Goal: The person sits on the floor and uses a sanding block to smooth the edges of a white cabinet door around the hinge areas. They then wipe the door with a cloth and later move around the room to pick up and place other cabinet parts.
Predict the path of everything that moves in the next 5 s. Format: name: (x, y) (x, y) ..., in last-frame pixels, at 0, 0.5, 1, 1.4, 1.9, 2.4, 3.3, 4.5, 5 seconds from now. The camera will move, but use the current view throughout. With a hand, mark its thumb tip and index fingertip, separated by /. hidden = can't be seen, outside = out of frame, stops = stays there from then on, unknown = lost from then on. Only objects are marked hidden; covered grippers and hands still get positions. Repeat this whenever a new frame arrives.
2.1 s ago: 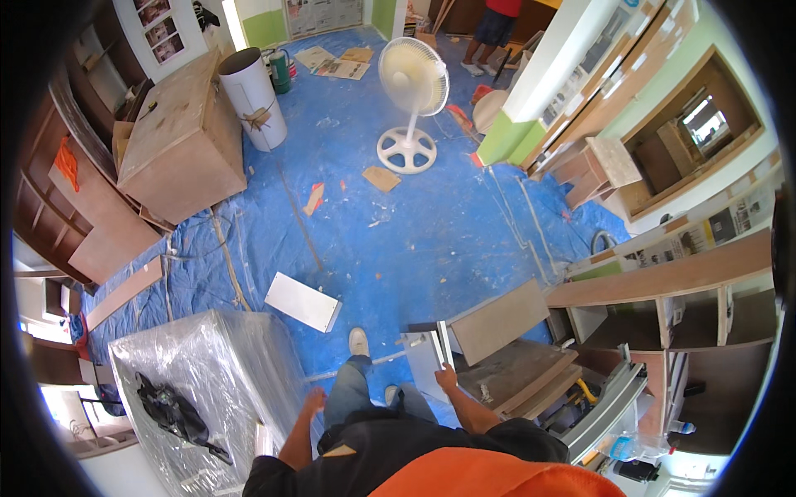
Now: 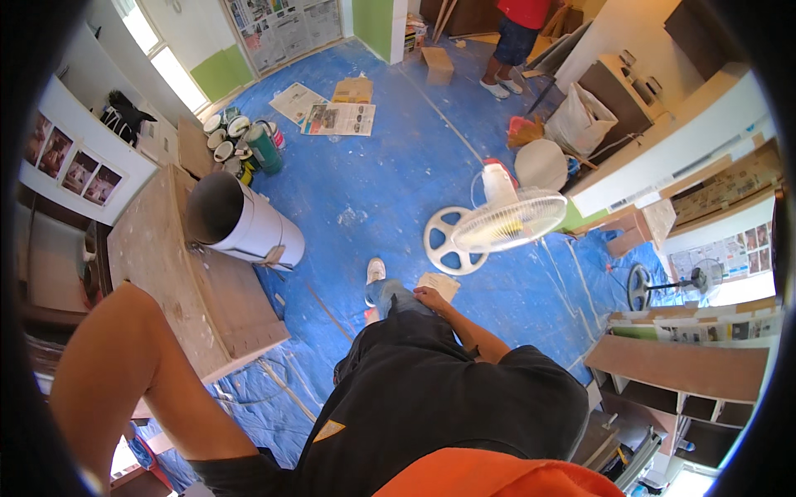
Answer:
right hand: (413, 295)/(413, 290) (378, 201)/(377, 201) (415, 206)/(414, 208) (432, 180)/(432, 185) (459, 122)/(458, 127) (443, 107)/(442, 113) (436, 101)/(434, 108) (432, 84)/(430, 90) (442, 101)/(441, 105)

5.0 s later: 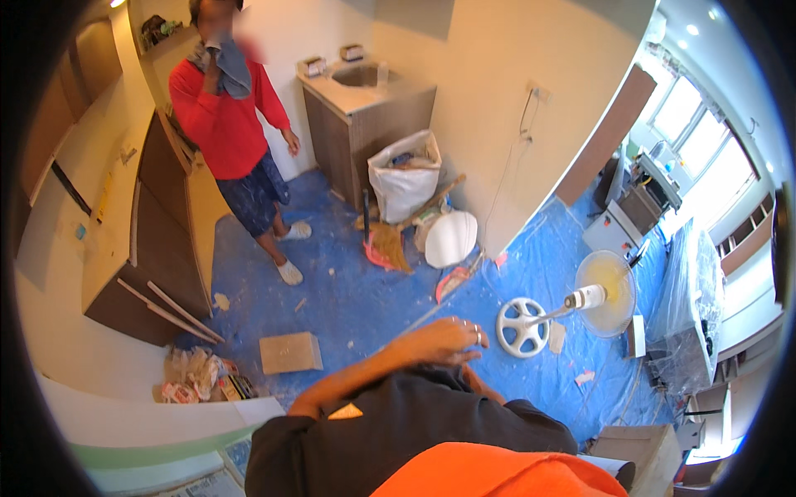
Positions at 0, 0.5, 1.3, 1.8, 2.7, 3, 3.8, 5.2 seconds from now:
red dustpan with long black handle: (376, 252) (376, 252) (376, 252) (376, 252) (359, 238) (364, 239) (362, 239) (302, 198)
straw broom with wooden handle: (408, 222) (408, 222) (408, 222) (408, 222) (408, 222) (408, 222) (424, 244) (303, 169)
left hand: (476, 359)/(481, 348) (495, 305)/(497, 296) (368, 221)/(368, 218) (371, 220)/(363, 218) (348, 203)/(347, 202) (350, 204)/(350, 201) (357, 209)/(354, 208) (287, 167)/(285, 165)
right hand: (448, 361)/(444, 362) (505, 234)/(501, 233) (422, 246)/(422, 251) (468, 267)/(470, 276) (414, 234)/(415, 239) (452, 215)/(455, 218) (455, 219)/(455, 215) (302, 129)/(303, 126)

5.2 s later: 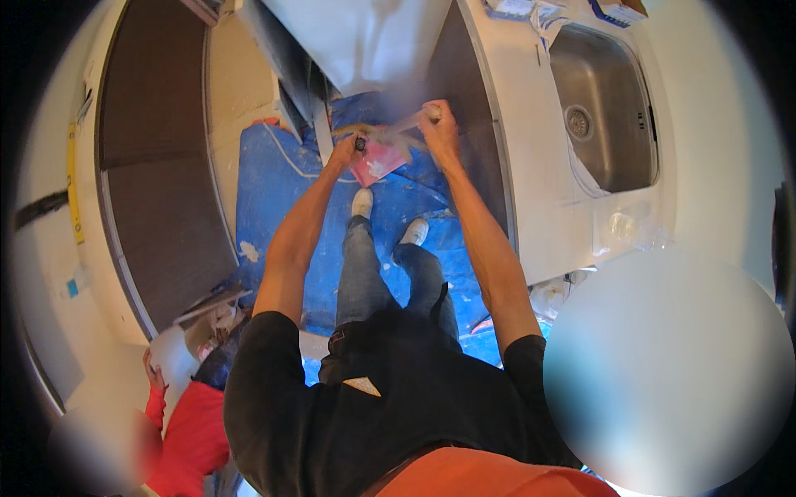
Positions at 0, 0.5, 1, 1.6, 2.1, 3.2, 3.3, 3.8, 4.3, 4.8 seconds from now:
red dustpan with long black handle: (379, 163) (378, 124) (380, 123) (380, 123) (380, 123) (380, 123) (380, 123) (380, 123) hidden hidden
straw broom with wooden handle: (396, 129) (404, 89) (400, 76) stops
left hand: (366, 153)/(363, 141) (372, 85)/(366, 75) (369, 146)/(368, 131) (442, 170)/(447, 157) (444, 215)/(447, 202) (457, 234)/(461, 226) (445, 234)/(450, 227) (432, 251)/(435, 243) (479, 361)/(482, 354) (492, 433)/(493, 431)
right hand: (420, 114)/(426, 105) (417, 63)/(446, 46) (447, 218)/(465, 201) unknown

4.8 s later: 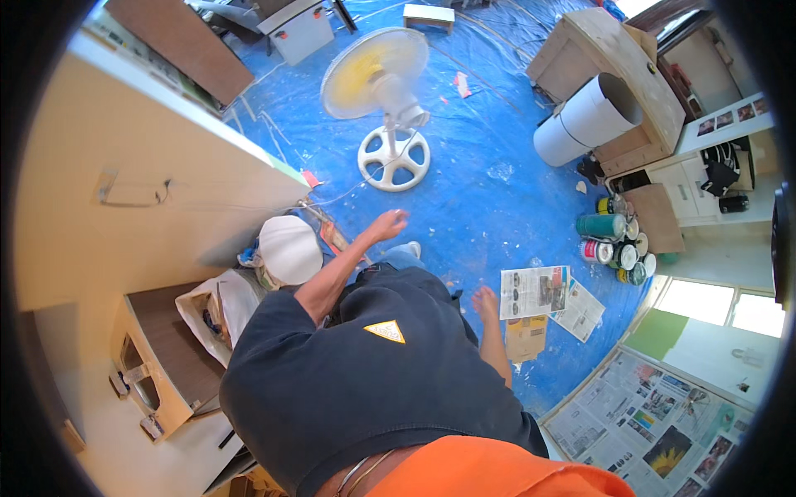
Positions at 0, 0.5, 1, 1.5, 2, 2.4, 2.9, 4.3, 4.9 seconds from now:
left hand: (405, 224)/(408, 215) (512, 137)/(513, 134) (492, 54)/(490, 52) outside outside outside outside outside outside
right hand: (481, 286)/(481, 284) (535, 217)/(532, 219) (503, 47)/(499, 48) (520, 60)/(520, 63) outside outside outside outside outside

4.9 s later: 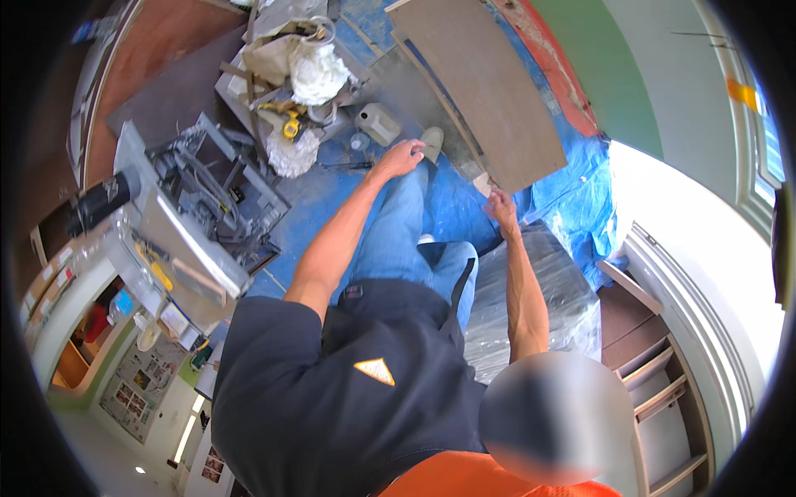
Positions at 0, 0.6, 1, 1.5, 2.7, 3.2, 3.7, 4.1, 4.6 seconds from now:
brown wooden cabinet frame: (483, 89) (467, 88) (465, 91) (501, 97) outside outside outside (240, 459) (228, 442)
left hand: (421, 155)/(421, 145) (428, 67)/(422, 74) (431, 69)/(428, 78) (450, 75)/(449, 81) outside outside outside outside (235, 477)/(234, 472)
right hand: (493, 191)/(491, 188) (514, 77)/(522, 91) (518, 81)/(525, 98) (552, 97)/(556, 114) unknown

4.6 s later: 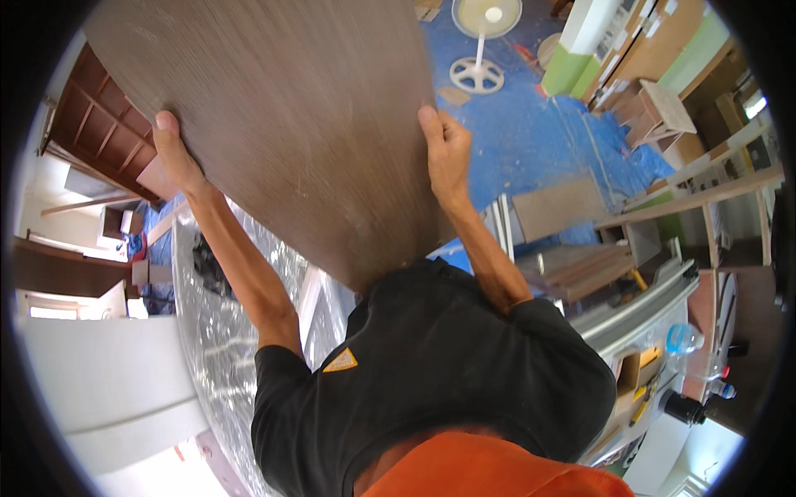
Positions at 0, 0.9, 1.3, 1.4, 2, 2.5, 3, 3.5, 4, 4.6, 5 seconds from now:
brown wooden cabinet frame: (292, 124) outside outside outside outside outside outside outside outside (534, 3) (543, 14)
left hand: (163, 116)/(182, 90) outside outside outside outside outside outside outside outside outside/(533, 3) (544, 7)/(541, 12)
right hand: (423, 110)/(424, 136) outside outside outside outside outside outside outside outside (540, 7)/(535, 11) (547, 17)/(541, 23)

